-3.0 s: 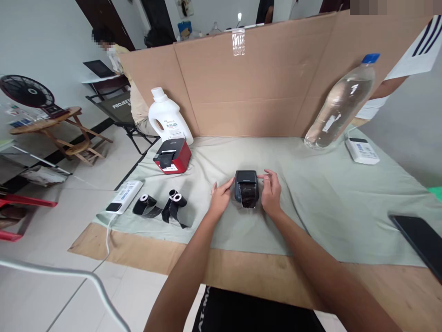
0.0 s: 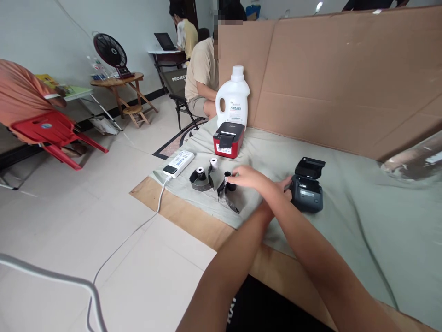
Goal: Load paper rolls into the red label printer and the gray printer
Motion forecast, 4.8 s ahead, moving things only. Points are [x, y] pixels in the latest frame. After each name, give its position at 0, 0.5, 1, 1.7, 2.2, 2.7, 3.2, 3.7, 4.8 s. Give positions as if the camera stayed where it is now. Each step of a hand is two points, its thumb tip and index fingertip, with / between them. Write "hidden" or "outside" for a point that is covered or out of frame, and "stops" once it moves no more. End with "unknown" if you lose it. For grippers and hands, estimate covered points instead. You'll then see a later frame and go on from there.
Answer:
gray portable printer: [307, 190] [307, 190] [307, 190] [307, 190] [307, 190] [307, 190] [311, 190] [311, 196] [394, 207]
black paper roll with scuffed tail: [231, 183] [265, 181] [324, 176] [316, 181] [309, 184] [307, 184] [312, 188] hidden hidden
right hand: [227, 179]/[234, 183] [270, 185]/[258, 174] [318, 177]/[312, 169] [318, 181]/[313, 178] [312, 183]/[306, 179] [311, 186]/[305, 181] [323, 168]/[315, 163] [319, 187]/[313, 187] [382, 199]/[402, 189]

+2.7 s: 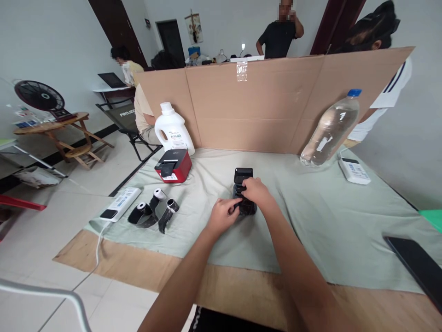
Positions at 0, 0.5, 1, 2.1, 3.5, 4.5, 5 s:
gray portable printer: [244, 192] [245, 195] [245, 200] [305, 190] [334, 189] stops
red label printer with black lid: [174, 166] [174, 166] [174, 166] [174, 166] [181, 164] [243, 191] [242, 190]
left hand: [237, 207]/[242, 200] [240, 212]/[248, 209] [240, 217]/[249, 215] [247, 222]/[246, 206] [165, 163]/[170, 164] [227, 196]/[228, 187] [222, 193]/[229, 193]
right hand: [246, 190]/[242, 187] [249, 173]/[244, 170] [249, 190]/[246, 192] [296, 187]/[307, 175] unknown

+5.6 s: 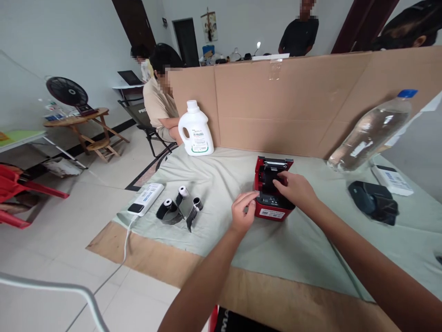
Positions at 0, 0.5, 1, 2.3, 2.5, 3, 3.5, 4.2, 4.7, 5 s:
black paper roll with scuffed tail: [181, 195] [181, 195] [181, 195] [181, 195] [181, 195] [178, 195] [206, 185] [271, 186] [271, 186] [274, 191]
black paper roll with white core: [272, 180] [270, 182] [270, 188] [202, 169] [197, 178] [200, 181] [203, 184] stops
left hand: [252, 199]/[260, 194] [252, 199]/[260, 194] [252, 199]/[260, 195] [257, 203]/[260, 196] [255, 198]/[259, 191] [252, 197]/[259, 193] [253, 201]/[257, 202] [265, 210]/[265, 197] [267, 211]/[273, 204] [271, 210]/[276, 201]
right hand: [274, 180]/[275, 175] [275, 180]/[273, 177] [276, 183]/[267, 183] [201, 173]/[199, 167] [200, 189]/[197, 173] [178, 193]/[181, 191] [219, 183]/[221, 174] [278, 187]/[267, 180] [276, 188]/[269, 181] [278, 180]/[272, 182]

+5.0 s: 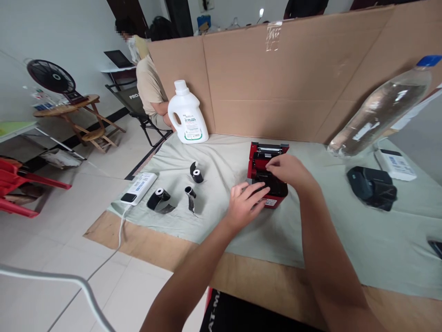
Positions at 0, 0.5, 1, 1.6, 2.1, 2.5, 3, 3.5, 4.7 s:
black paper roll with white core: [196, 173] [196, 173] [196, 173] [196, 173] [196, 173] [196, 173] [196, 173] [199, 171] [176, 203]
left hand: [263, 198]/[268, 189] [263, 204]/[272, 201] [261, 201]/[267, 198] [251, 178]/[251, 167] [250, 178]/[250, 167] [251, 177]/[252, 167] [202, 161]/[194, 153] [198, 171]/[196, 160] [252, 174]/[255, 167]
right hand: [272, 167]/[266, 170] [282, 151]/[276, 149] [280, 177]/[281, 164] [279, 179]/[281, 163] [280, 180]/[280, 166] [284, 178]/[281, 167] unknown

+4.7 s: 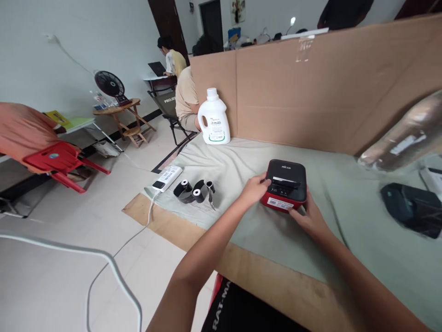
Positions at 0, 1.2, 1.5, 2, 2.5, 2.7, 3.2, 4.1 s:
gray portable printer: [412, 208] [412, 208] [407, 203] [306, 176] [280, 178] [282, 183] [283, 181] [285, 180]
red label printer with black lid: [285, 185] [211, 153] stops
left hand: [272, 177]/[275, 171] [206, 153]/[206, 141] [288, 229]/[293, 213] [287, 236]/[291, 216] [284, 232]/[290, 217] [266, 190]/[273, 187] [262, 183]/[271, 174] [261, 182]/[271, 176]

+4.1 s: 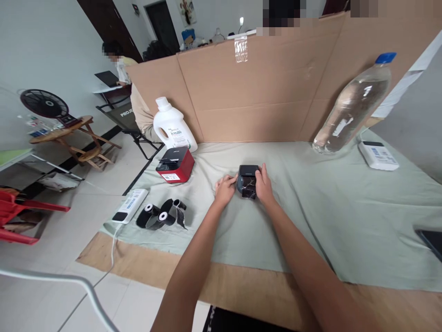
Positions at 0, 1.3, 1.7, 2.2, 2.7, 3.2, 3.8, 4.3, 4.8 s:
black paper roll with scuffed tail: hidden [249, 177] [249, 177] [248, 176] [246, 175] [235, 166] [204, 184] [191, 195] [187, 207]
left hand: [232, 184]/[240, 176] [241, 180]/[240, 174] [241, 180]/[241, 175] [241, 181]/[240, 175] [241, 181]/[240, 174] [241, 181]/[241, 178] [245, 202]/[248, 196] [242, 198]/[245, 190] [247, 201]/[252, 195]
right hand: [257, 171]/[262, 163] [259, 169]/[255, 165] [257, 163]/[253, 159] [254, 169]/[250, 167] [249, 175]/[247, 170] [240, 156]/[240, 152] [208, 180]/[204, 170] [193, 191]/[188, 184] [187, 203]/[182, 197]

